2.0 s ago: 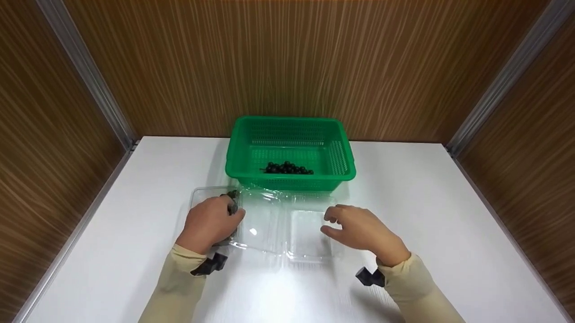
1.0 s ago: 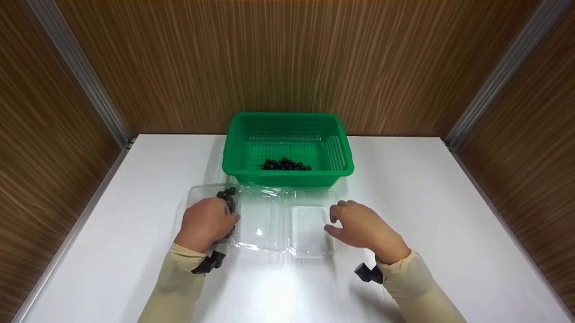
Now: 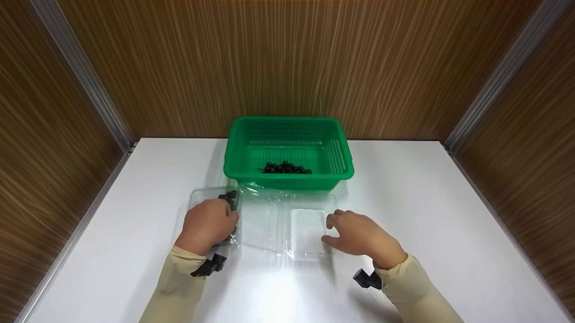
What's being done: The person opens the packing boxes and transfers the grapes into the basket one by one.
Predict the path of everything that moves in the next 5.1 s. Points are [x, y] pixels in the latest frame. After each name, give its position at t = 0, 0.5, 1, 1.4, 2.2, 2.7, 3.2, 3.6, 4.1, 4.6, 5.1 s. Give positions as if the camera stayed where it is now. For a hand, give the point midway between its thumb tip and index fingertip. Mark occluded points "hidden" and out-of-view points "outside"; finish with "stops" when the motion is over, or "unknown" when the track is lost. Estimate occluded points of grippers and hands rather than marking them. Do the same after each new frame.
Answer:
clear plastic clamshell box: [287, 223] [288, 223] [299, 223] [324, 222] [349, 217] stops
clear plastic clamshell box: [212, 217] [212, 217] [212, 217] [212, 217] [212, 217] [212, 217] [212, 217] [215, 219] [236, 226] [268, 231] [270, 233]
large bunch of dark grapes: [216, 215] [216, 215] [216, 215] [216, 215] [216, 215] [216, 215] [216, 215] [219, 218] [239, 226] [270, 231] [270, 232]
left hand: [233, 217] [235, 216] [252, 219] [267, 223] [251, 213] [246, 207] [223, 197] [225, 207] [245, 217] [268, 227] [266, 227]
right hand: [333, 234] [333, 233] [344, 226] [362, 213] [374, 190] [337, 196] [333, 202] [333, 205] [332, 205] [322, 212] [307, 234]

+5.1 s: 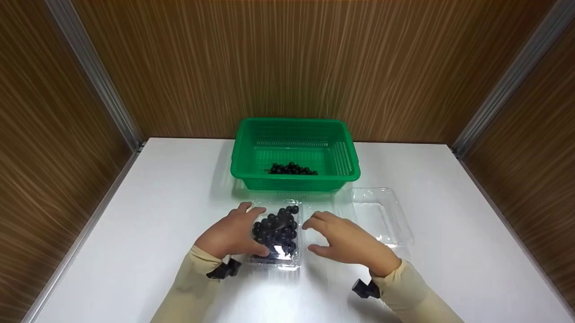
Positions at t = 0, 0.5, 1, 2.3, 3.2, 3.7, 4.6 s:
clear plastic clamshell box: [276, 233] [282, 231] [282, 230] [285, 227] [283, 224] [285, 226] [288, 228]
large bunch of dark grapes: [277, 232] [283, 229] [283, 229] [286, 225] [284, 223] [286, 226] [289, 227]
left hand: [273, 228] [280, 228] [282, 229] [285, 226] stops
right hand: [313, 235] [317, 247] [318, 254] [312, 229] [308, 241] [309, 250] [313, 255]

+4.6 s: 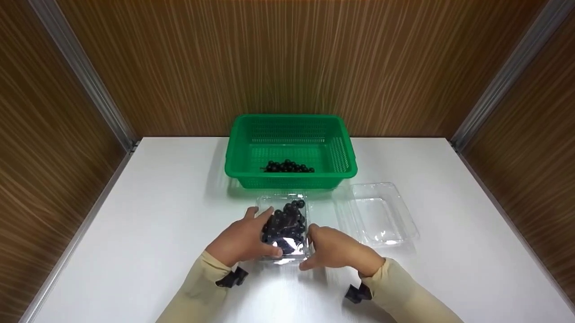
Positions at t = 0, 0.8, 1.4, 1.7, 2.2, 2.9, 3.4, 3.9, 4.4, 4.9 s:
left hand: [282, 226] [282, 226] [282, 226] [281, 225] [281, 224] [281, 222] [280, 222] [301, 234] stops
right hand: [310, 254] [309, 254] [311, 252] [311, 251] [313, 249] [315, 242] [317, 239] [312, 243] stops

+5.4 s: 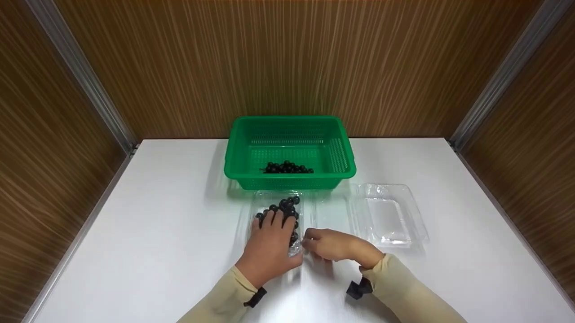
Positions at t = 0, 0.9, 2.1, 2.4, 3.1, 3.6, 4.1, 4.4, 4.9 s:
left hand: [302, 233] [302, 234] [301, 221] [301, 224] [302, 223] [302, 214] [305, 217] [302, 212] [300, 215]
right hand: [310, 242] [309, 222] [305, 214] [306, 213] [303, 217] [307, 214] [306, 218] [304, 217] [310, 217]

